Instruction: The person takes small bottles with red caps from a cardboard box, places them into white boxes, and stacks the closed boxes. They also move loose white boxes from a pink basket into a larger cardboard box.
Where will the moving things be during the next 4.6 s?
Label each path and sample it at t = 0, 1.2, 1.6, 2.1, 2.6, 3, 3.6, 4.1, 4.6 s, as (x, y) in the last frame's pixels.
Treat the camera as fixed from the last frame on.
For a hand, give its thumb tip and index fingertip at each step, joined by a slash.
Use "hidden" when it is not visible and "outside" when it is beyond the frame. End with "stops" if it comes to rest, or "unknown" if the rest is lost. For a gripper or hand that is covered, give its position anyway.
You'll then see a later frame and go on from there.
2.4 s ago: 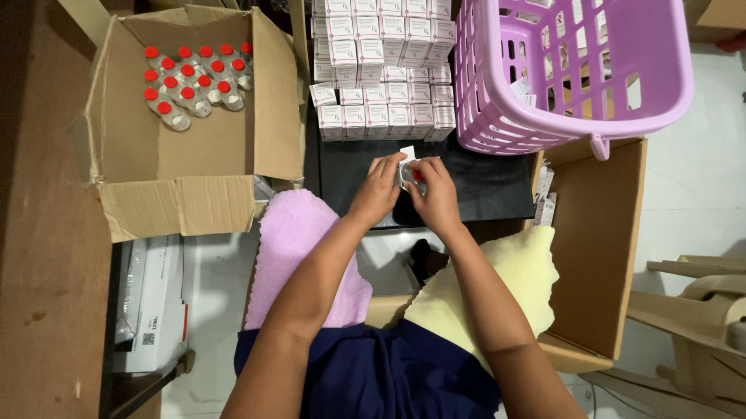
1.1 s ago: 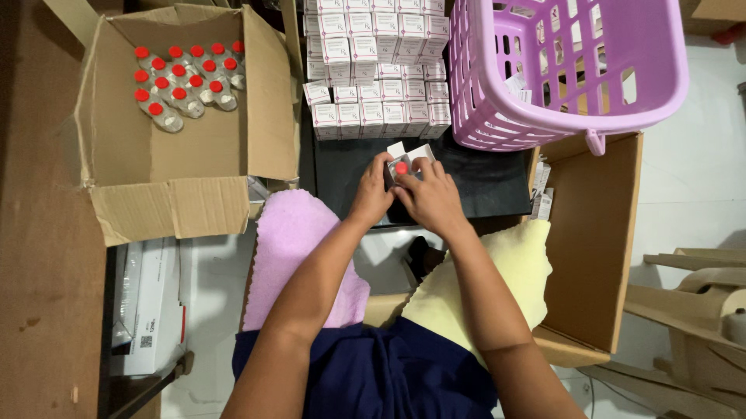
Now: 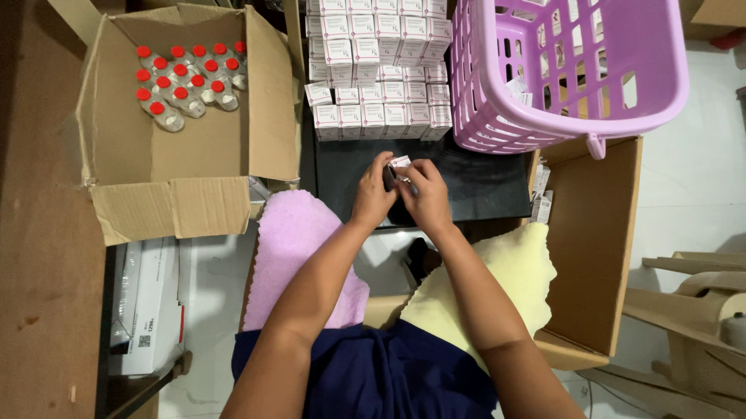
small white medicine box: (397, 172) (417, 49) (413, 42) (411, 49) stops
small red-capped bottle: (167, 116) (167, 116) (167, 116) (167, 116) (167, 116) (167, 116) (167, 116) (167, 116) (253, 130)
small white medicine box: (318, 94) (318, 94) (334, 80) (333, 85) (330, 87) (330, 86) (332, 90) (334, 86) (337, 83)
left hand: (398, 185)/(390, 154) (371, 128)/(344, 97) (340, 92)/(327, 81) (341, 92)/(323, 76) (340, 94)/(318, 73) (338, 94)/(317, 72) (332, 92)/(317, 73) (328, 84)/(307, 64) (173, 67)/(173, 47)
right hand: (399, 183)/(399, 169) (433, 64)/(424, 43) (412, 71)/(423, 42) (401, 75)/(416, 41) (368, 81)/(338, 59) (361, 75)/(341, 60) (399, 64)/(435, 43) (399, 79)/(428, 54) (238, 116)/(233, 99)

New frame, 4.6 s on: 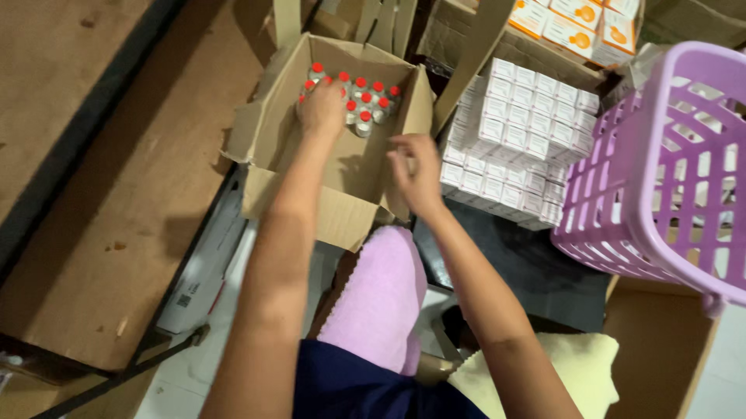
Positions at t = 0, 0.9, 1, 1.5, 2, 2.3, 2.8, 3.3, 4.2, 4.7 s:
small red-capped bottle: (385, 157) (513, 228) (506, 226) (546, 227) stops
pink plastic basket: (664, 175) (717, 178) (710, 174) (691, 202) (681, 207) (685, 211) (704, 209) (680, 179) (620, 217) (620, 217)
folded white paper leaflet: hidden hidden hidden hidden hidden hidden (655, 213) (670, 271) (475, 272) (475, 272)
left hand: (335, 97)/(342, 82) (506, 219)/(499, 213) (498, 216)/(494, 210) (599, 291)/(636, 272) (580, 288)/(598, 281) (575, 289)/(593, 282) (583, 285)/(601, 277) (616, 225)/(639, 207) (599, 297)/(602, 257) (594, 288)/(585, 259)
right hand: (392, 154)/(395, 140) (694, 230)/(707, 226) (682, 232)/(697, 232) (624, 296)/(643, 279) (643, 212)/(654, 200) (643, 218)/(645, 212) (655, 213)/(650, 211) (669, 269)/(658, 268) (574, 309)/(574, 300) (589, 328)/(590, 325)

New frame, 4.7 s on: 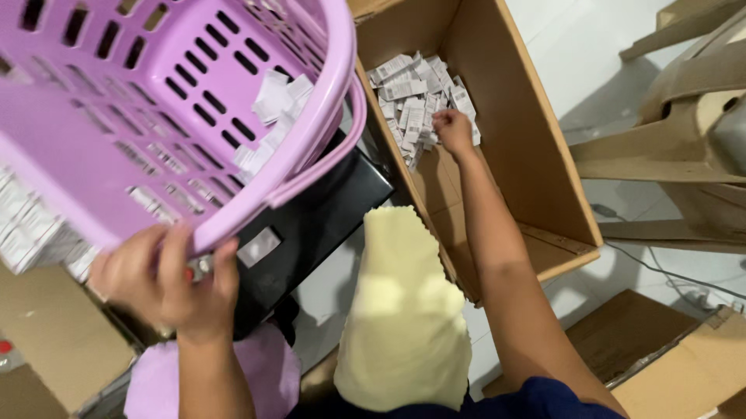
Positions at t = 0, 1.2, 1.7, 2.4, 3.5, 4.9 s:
small white medicine box: hidden hidden (437, 61) (152, 305) (259, 250) (180, 305)
left hand: (237, 247)/(187, 235) (330, 262)/(318, 246) (326, 274)/(314, 258) (192, 343)/(156, 293) (245, 252)/(246, 234) (171, 361)/(106, 345)
right hand: (435, 121)/(434, 117) (410, 133)/(413, 120) (438, 92)/(439, 85) (203, 309)/(202, 298) (269, 251)/(262, 231) (191, 305)/(180, 263)

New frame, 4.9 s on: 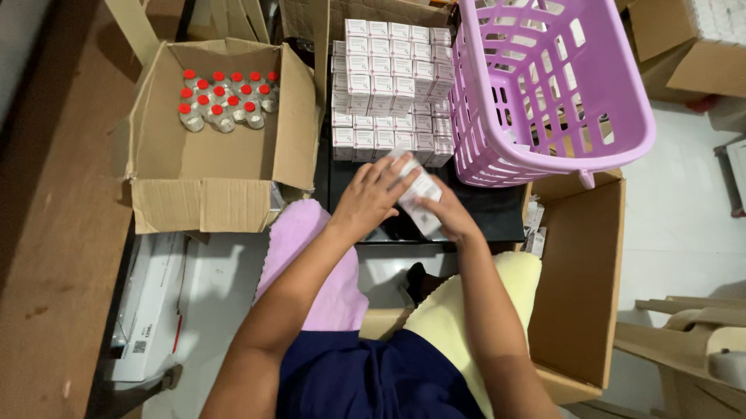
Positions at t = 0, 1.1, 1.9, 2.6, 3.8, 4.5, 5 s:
small red-capped bottle: (394, 181) (394, 181) (394, 181) hidden hidden (406, 202) (410, 202)
folded white paper leaflet: (425, 226) (425, 226) (425, 226) (425, 226) (420, 201) (416, 203) hidden
small white medicine box: (416, 191) (411, 185) (406, 203) (384, 177) (356, 176) stops
left hand: (394, 212)/(414, 172) (409, 205)/(407, 169) (407, 214)/(404, 178) (383, 191)/(376, 159) (391, 199)/(397, 190) (408, 204)/(410, 191) (415, 204)/(410, 188)
right hand: (416, 196)/(415, 174) (415, 191)/(423, 178) (426, 195)/(425, 189) (421, 186)/(415, 176) (429, 204)/(429, 197) (416, 208)/(414, 196) (408, 211)/(415, 193)

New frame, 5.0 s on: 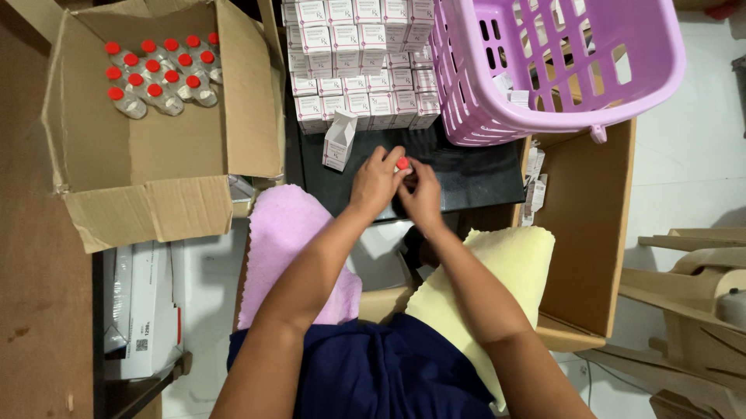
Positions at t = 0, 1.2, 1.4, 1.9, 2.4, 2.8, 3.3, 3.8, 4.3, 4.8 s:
small red-capped bottle: (402, 169) (413, 160) (421, 158) (405, 177) (400, 179) (399, 181) (400, 180) (402, 181) (398, 175) (393, 169)
folded white paper leaflet: hidden (396, 162) (403, 155) (389, 180) hidden hidden hidden hidden hidden hidden
small white medicine box: (339, 143) (377, 145) (394, 171) (392, 182) (395, 179) (398, 181) (399, 178) (401, 178) (400, 174) (395, 166)
left hand: (407, 172)/(401, 154) (364, 168)/(361, 142) (378, 180)/(389, 155) (377, 186)/(394, 161) (382, 186)/(394, 159) (383, 188)/(397, 158) (384, 187)/(394, 156) (387, 189)/(398, 162) (388, 190)/(398, 159) (387, 182)/(381, 148)
right hand: (401, 179)/(407, 158) (399, 170)/(412, 144) (405, 167)/(424, 142) (404, 191)/(406, 164) (408, 191)/(399, 169) (407, 194)/(396, 171) (397, 191)/(395, 166) (401, 186)/(399, 174) (404, 184)/(394, 173) (407, 181)/(401, 170)

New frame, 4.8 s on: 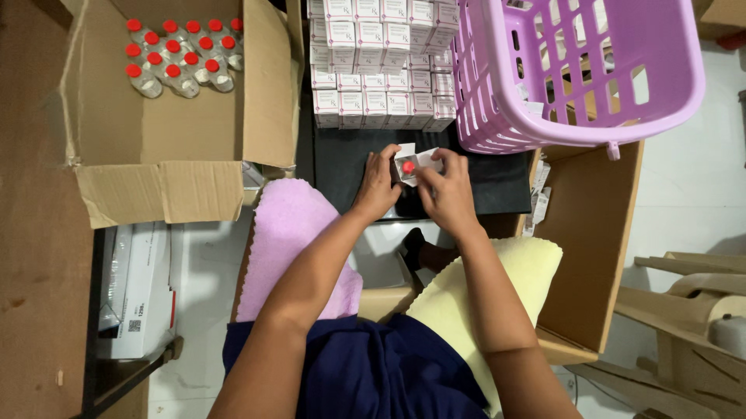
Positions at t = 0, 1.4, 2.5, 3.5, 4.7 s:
small white medicine box: (409, 166) (414, 169) (445, 51) hidden hidden
left hand: (400, 182)/(397, 148) (417, 180)/(406, 159) (381, 91)/(375, 45) (506, 194)/(529, 169) (554, 194)/(571, 185)
right hand: (422, 181)/(417, 170) (428, 162)/(431, 156) (447, 69)/(451, 41) (566, 180)/(570, 173) (543, 193)/(543, 190)

